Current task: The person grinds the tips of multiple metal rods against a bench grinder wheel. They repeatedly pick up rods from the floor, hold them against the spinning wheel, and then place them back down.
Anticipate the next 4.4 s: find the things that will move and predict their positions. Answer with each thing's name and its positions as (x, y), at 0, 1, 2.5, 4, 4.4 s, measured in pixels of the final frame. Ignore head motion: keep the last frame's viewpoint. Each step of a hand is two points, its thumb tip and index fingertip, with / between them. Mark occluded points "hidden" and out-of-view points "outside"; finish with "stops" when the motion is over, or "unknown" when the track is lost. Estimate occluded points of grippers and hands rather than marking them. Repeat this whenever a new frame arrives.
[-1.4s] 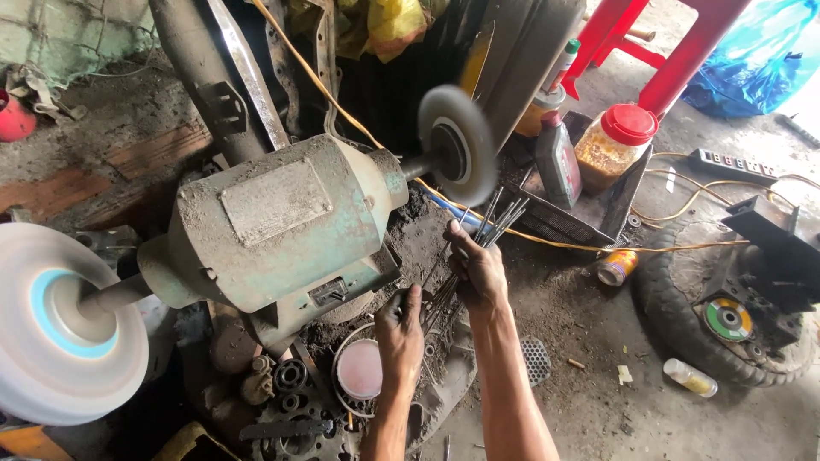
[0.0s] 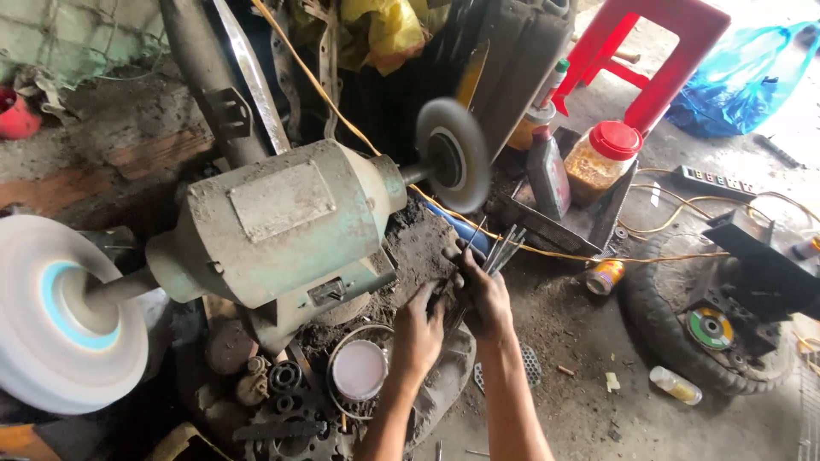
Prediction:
bundle of thin metal rods: (484, 273) (505, 298) (496, 303) (570, 373) (570, 379)
single thin metal rod: (439, 452) (439, 452) (439, 452) (439, 452) outside
left hand: (445, 296)/(439, 282) (468, 322)/(464, 312) (459, 301)/(456, 288) outside outside
right hand: (462, 249)/(452, 249) (482, 264)/(481, 281) (480, 271)/(472, 280) (582, 339)/(577, 353) (580, 345)/(576, 354)

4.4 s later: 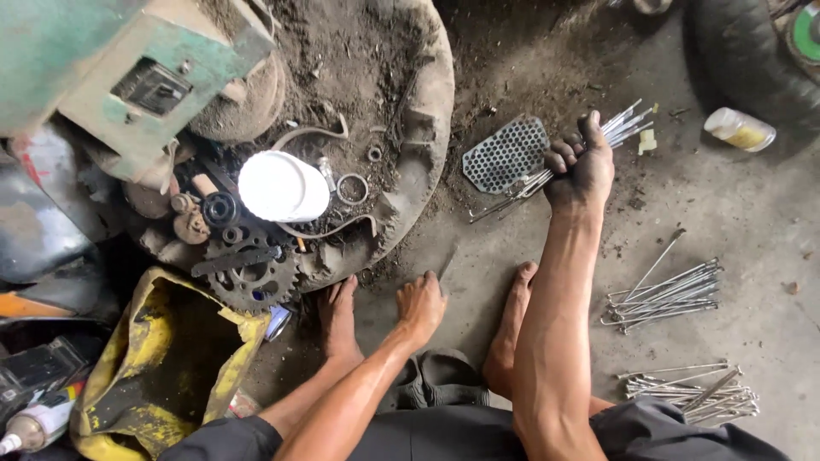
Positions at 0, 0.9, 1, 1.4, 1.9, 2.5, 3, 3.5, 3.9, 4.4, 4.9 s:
bundle of thin metal rods: (574, 158) (429, 65) (407, 37) outside outside (423, 11) outside outside outside (526, 129) (600, 152)
single thin metal rod: (439, 277) (320, 50) (274, 28) outside outside outside outside outside hidden hidden hidden
left hand: (446, 298)/(434, 291) (349, 98)/(353, 97) (329, 72)/(331, 74) (303, 13)/(306, 11) (305, 34)/(307, 29) (329, 42)/(332, 35) outside outside/(319, 3) outside/(314, 23) (466, 163)/(470, 160) (559, 210)/(566, 190)
right hand: (592, 110)/(584, 124) (387, 25)/(397, 39) outside/(366, 15) outside outside outside outside outside outside (502, 98)/(494, 120) (568, 127)/(538, 138)

